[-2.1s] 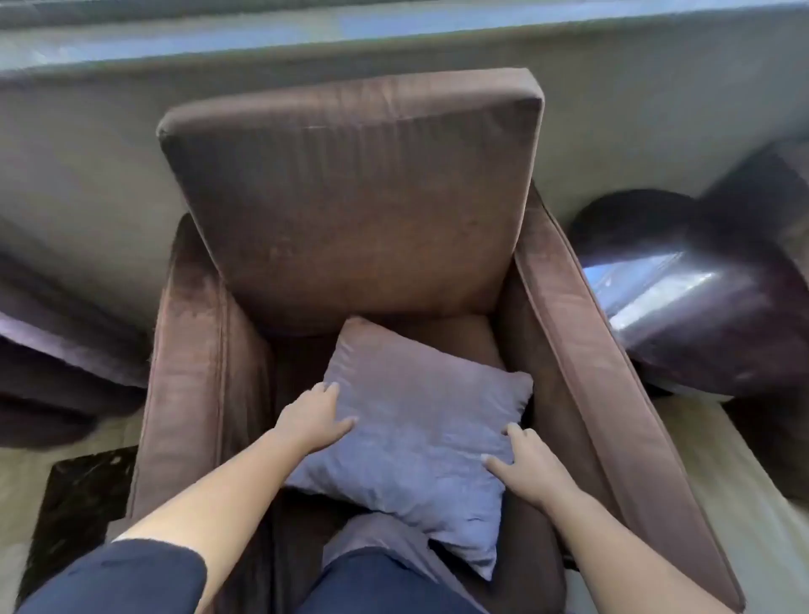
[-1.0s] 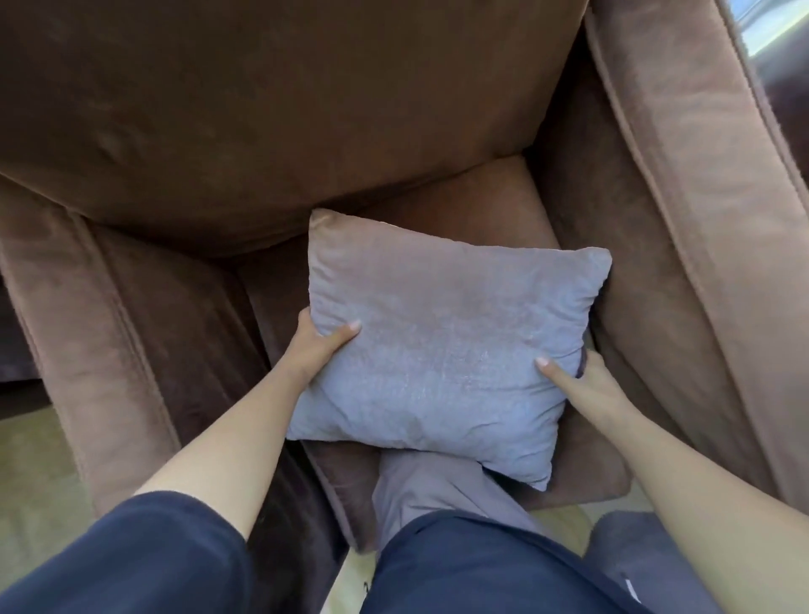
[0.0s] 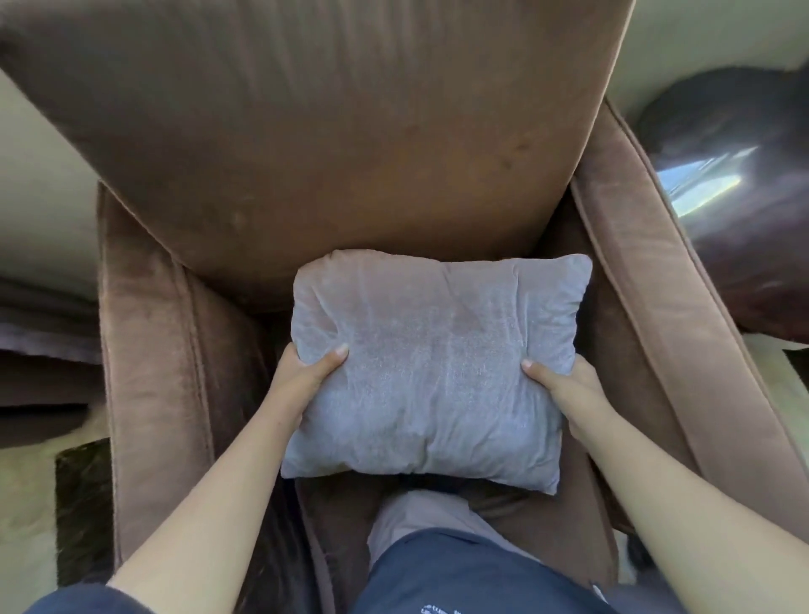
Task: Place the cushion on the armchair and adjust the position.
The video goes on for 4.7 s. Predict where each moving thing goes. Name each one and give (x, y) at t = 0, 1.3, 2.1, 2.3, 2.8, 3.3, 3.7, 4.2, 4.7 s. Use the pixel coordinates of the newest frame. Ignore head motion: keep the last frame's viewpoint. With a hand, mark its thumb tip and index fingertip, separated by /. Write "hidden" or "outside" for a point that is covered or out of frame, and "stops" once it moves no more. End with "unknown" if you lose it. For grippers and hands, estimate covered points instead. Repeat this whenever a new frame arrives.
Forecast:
wrinkled gray cushion: (432, 367) (404, 290) (397, 291) (396, 297) (396, 300) (399, 330) (396, 317) (395, 298) (393, 300)
left hand: (351, 343)/(331, 329) (319, 333)/(283, 308) (301, 240)/(302, 225) (275, 259)/(275, 243) (256, 262)/(254, 268) (265, 275)/(259, 279) (277, 251)/(276, 255) (259, 223)/(256, 228) (265, 226)/(248, 224)
right hand: (521, 360)/(538, 345) (501, 296)/(516, 265) (481, 213)/(481, 203) (495, 219)/(495, 207) (527, 198)/(530, 211) (508, 211)/(511, 221) (486, 192)/(487, 202) (494, 170)/(497, 178) (486, 175)/(490, 175)

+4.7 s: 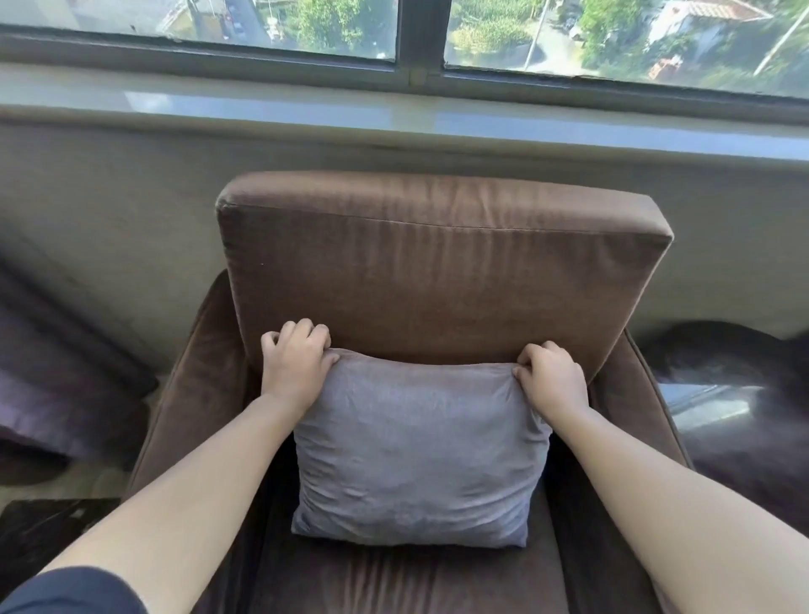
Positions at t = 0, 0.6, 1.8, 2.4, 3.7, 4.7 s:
wrinkled gray cushion: (420, 451) (393, 456) (397, 440) (397, 443) (438, 458) (449, 434)
left hand: (334, 357)/(322, 352) (328, 451)/(293, 423) (344, 535)/(310, 515) (347, 537)/(316, 506) (547, 424)/(549, 372) (550, 381)/(536, 366)
right hand: (520, 366)/(523, 366) (302, 390)/(315, 346) (324, 363)/(333, 352) (323, 367)/(332, 352) (535, 431)/(567, 420) (492, 518)/(512, 529)

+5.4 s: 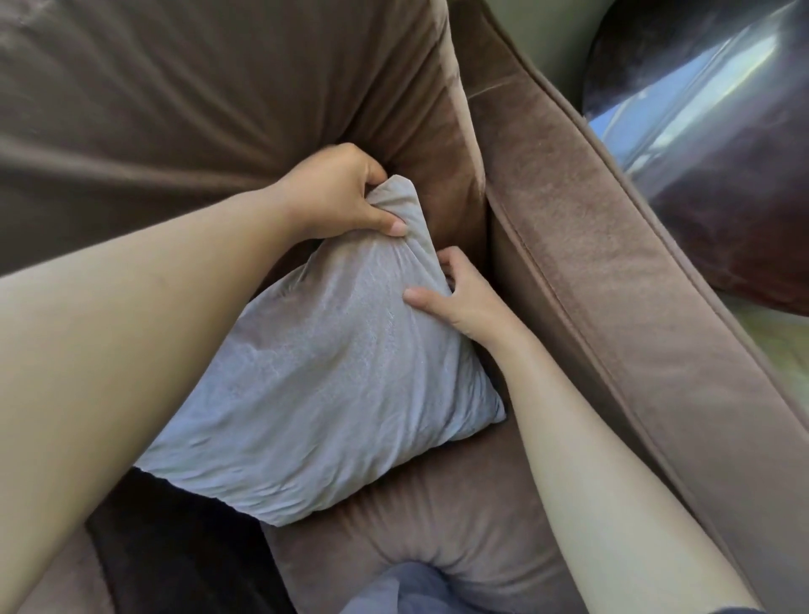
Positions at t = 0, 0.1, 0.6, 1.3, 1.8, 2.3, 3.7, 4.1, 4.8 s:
wrinkled gray cushion: (331, 373) (332, 375) (330, 367) (324, 407) (275, 453) (283, 442) (261, 457) (214, 493) (255, 437)
left hand: (405, 230)/(364, 217) (406, 231)/(366, 220) (406, 229)/(369, 218) (433, 225)/(392, 232) (237, 398)/(212, 345) (163, 432)/(135, 403) (63, 416)/(68, 412) (201, 514)/(202, 501) (290, 523)/(285, 526)
right hand: (400, 296)/(422, 266) (404, 330)/(422, 295) (474, 425)/(473, 403) (471, 394)/(482, 362) (230, 394)/(214, 338) (304, 370)/(310, 308) (340, 259)/(338, 264) (65, 444)/(62, 410) (42, 415)/(57, 409)

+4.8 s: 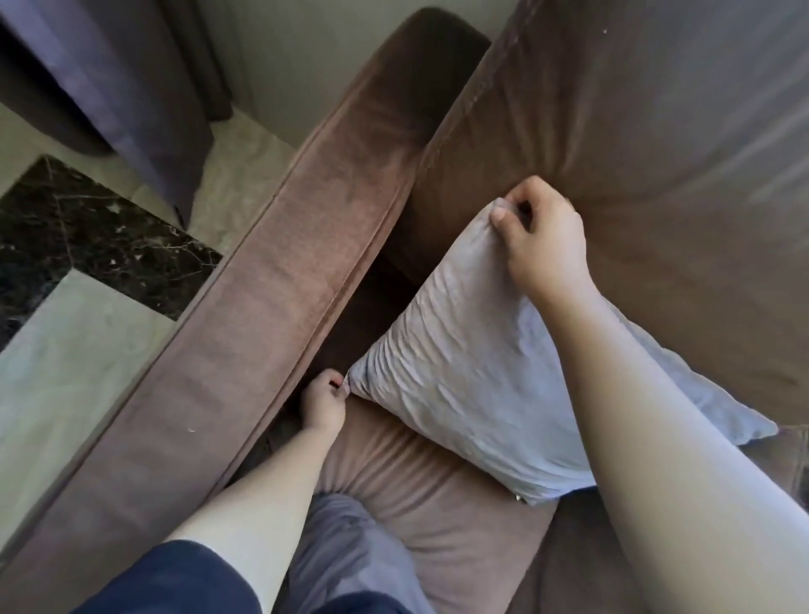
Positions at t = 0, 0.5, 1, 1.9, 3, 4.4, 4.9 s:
wrinkled gray cushion: (512, 370) (510, 367) (503, 376) (514, 386) (525, 386) (503, 370) (505, 371)
left hand: (341, 391)/(343, 391) (330, 420)/(332, 421) (336, 414)/(332, 416) (487, 227)/(495, 233) (468, 204)/(474, 220) (773, 424)/(743, 410) (771, 406)/(743, 399)
right hand: (500, 204)/(504, 212) (505, 191)/(513, 202) (494, 208)/(500, 217) (703, 389)/(706, 375) (753, 424)/(762, 436) (534, 496)/(540, 505) (517, 512)/(517, 513)

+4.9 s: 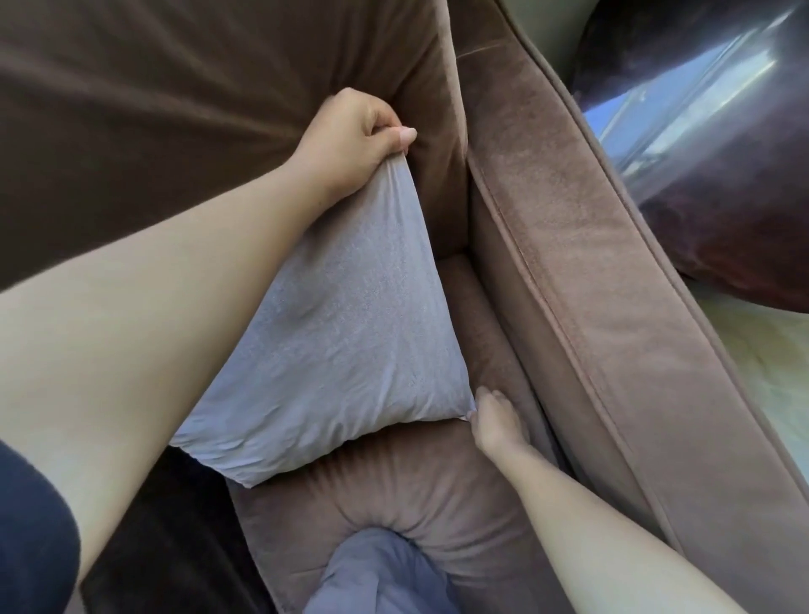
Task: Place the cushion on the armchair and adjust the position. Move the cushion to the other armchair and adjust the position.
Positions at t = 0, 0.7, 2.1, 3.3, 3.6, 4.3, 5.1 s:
wrinkled gray cushion: (322, 335) (290, 367) (290, 367) (290, 367) (290, 367) hidden hidden
left hand: (411, 129)/(404, 150) (262, 241)/(251, 193) outside unknown
right hand: (471, 409)/(479, 405) (359, 304)/(364, 304) outside/(390, 593) unknown

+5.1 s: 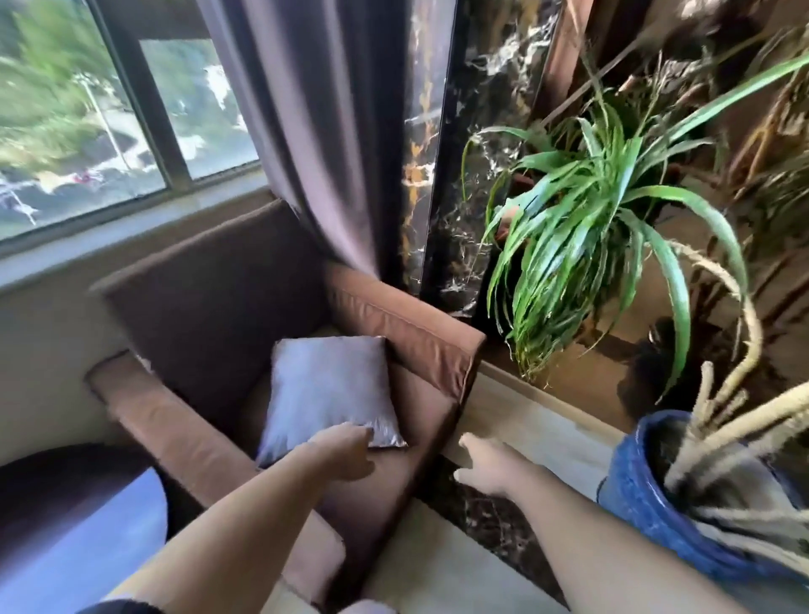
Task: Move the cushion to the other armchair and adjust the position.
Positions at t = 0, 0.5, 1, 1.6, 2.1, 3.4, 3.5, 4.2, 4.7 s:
smooth gray cushion: (329, 395) (329, 395) (329, 395) (336, 391) (342, 392) (306, 321) (300, 321) (285, 344) (284, 336)
left hand: (365, 462)/(363, 443) (352, 390)/(342, 388) (341, 397)/(329, 399) (340, 411)/(334, 424) (319, 420)/(323, 434) (268, 326)/(252, 338) (267, 327)/(246, 344) (260, 351)/(236, 367) (258, 317)/(236, 312)
right hand: (456, 471)/(466, 448) (419, 372)/(420, 359) (378, 373)/(373, 368) (333, 343)/(338, 346) (335, 341)/(351, 350) (338, 289)/(331, 292) (334, 290)/(328, 291) (308, 311)/(317, 309) (273, 320)/(256, 307)

